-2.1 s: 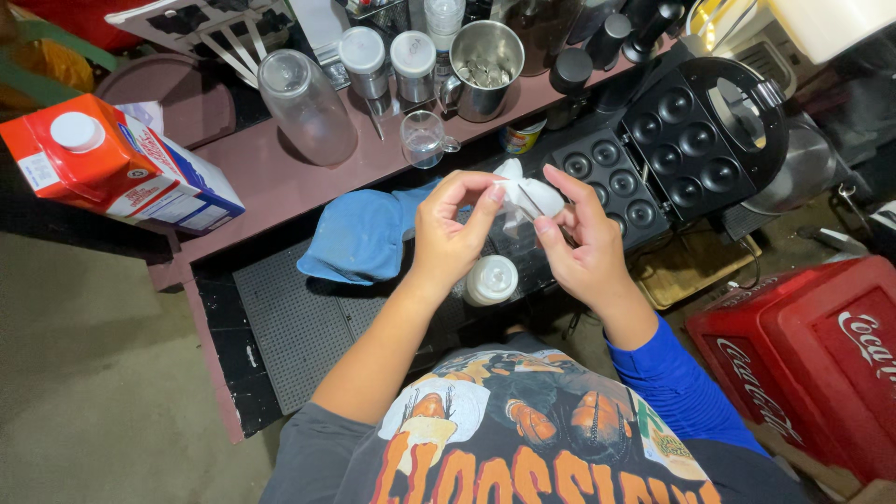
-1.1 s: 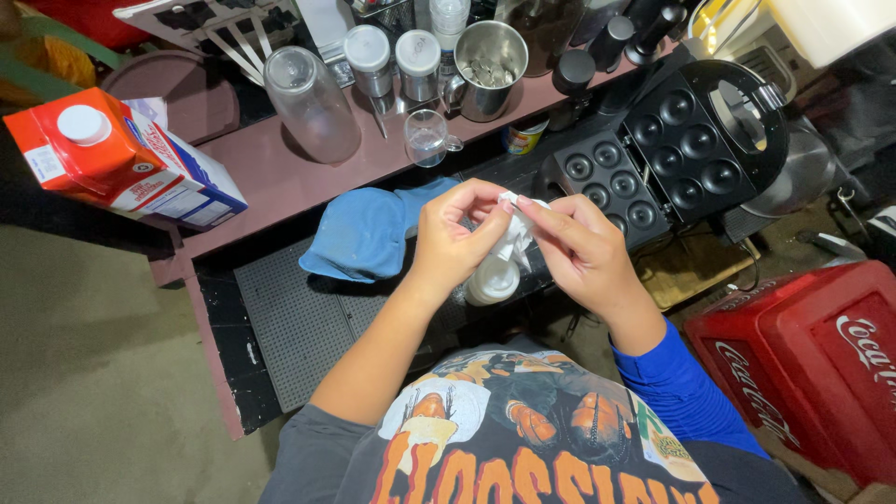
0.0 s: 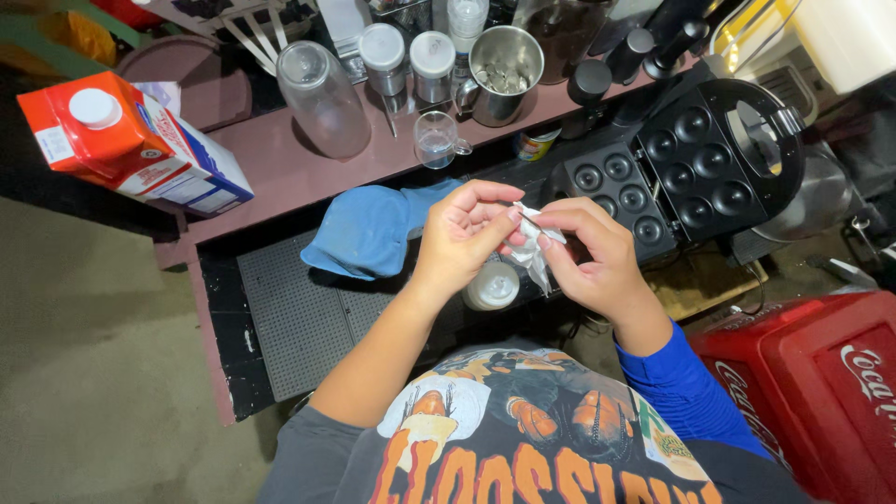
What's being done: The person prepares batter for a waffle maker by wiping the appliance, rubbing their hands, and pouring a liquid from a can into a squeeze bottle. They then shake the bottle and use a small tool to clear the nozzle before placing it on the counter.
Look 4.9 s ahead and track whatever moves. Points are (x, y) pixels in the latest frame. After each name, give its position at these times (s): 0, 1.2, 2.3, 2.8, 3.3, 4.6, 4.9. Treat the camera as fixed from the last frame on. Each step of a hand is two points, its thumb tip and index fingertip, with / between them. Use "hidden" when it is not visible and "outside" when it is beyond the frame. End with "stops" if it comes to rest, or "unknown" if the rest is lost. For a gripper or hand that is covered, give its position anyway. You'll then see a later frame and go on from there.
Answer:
white tissue: (531, 246) (522, 254) (501, 252) (503, 256) (505, 265) (502, 254) (499, 255)
thin dark metal tool: (533, 223) (536, 233) (514, 241) (510, 242) (513, 246) (505, 231) (507, 226)
left hand: (512, 216)/(515, 199) (470, 220)/(463, 210) (472, 245)/(477, 228) (476, 248)/(478, 234) (474, 251)/(477, 238) (485, 235)/(481, 229) (481, 233)/(480, 232)
right hand: (541, 239)/(539, 219) (514, 230)/(527, 228) (493, 242)/(508, 245) (494, 243)/(505, 244) (495, 248)/(505, 251) (517, 231)/(513, 220) (505, 238)/(501, 224)

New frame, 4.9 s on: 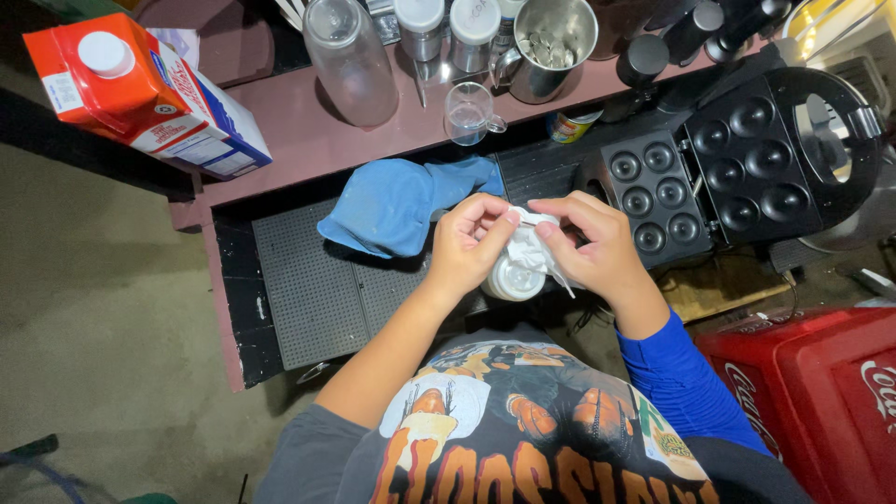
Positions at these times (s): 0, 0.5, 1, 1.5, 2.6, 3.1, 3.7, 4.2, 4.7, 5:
white tissue: (531, 244) (533, 243) (522, 235) (530, 212) (525, 234) (514, 229) (506, 230) (502, 238) (506, 236) (507, 232)
thin dark metal tool: (543, 214) (543, 223) hidden hidden hidden hidden (527, 236) (520, 239) (513, 241) (512, 242)
left hand: (513, 218)/(512, 218) (502, 225)/(516, 212) (499, 227)/(503, 217) (499, 230)/(503, 220) (494, 224)/(493, 214) (487, 238)/(489, 206) (500, 235)/(499, 220) (485, 234)/(496, 224) stops
right hand: (540, 227)/(537, 212) (543, 227)/(549, 228) (535, 231)/(537, 224) (532, 228)/(536, 223) (541, 219)/(546, 215) (521, 242)/(530, 223) (518, 242)/(525, 231) (525, 242)/(520, 231) stops

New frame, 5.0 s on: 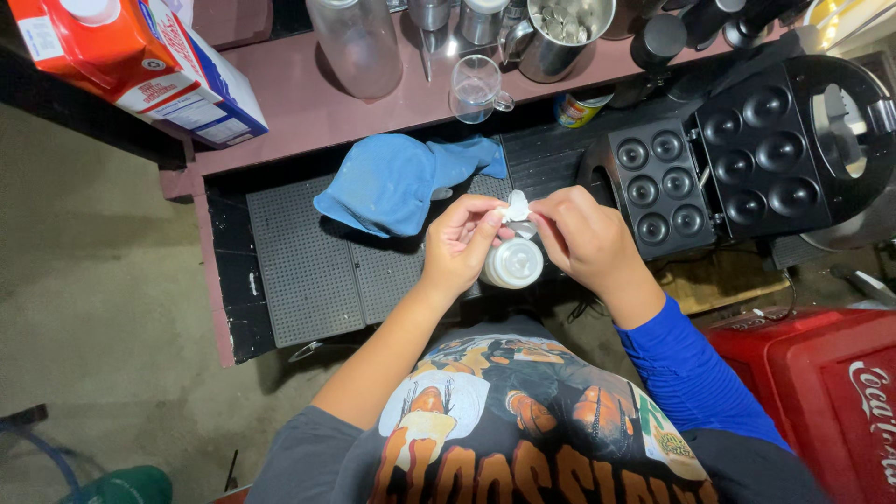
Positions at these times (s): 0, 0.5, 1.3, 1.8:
right hand: (533, 216)/(538, 207) (531, 216)/(534, 207) (525, 218)/(526, 225) (525, 213)/(518, 224)

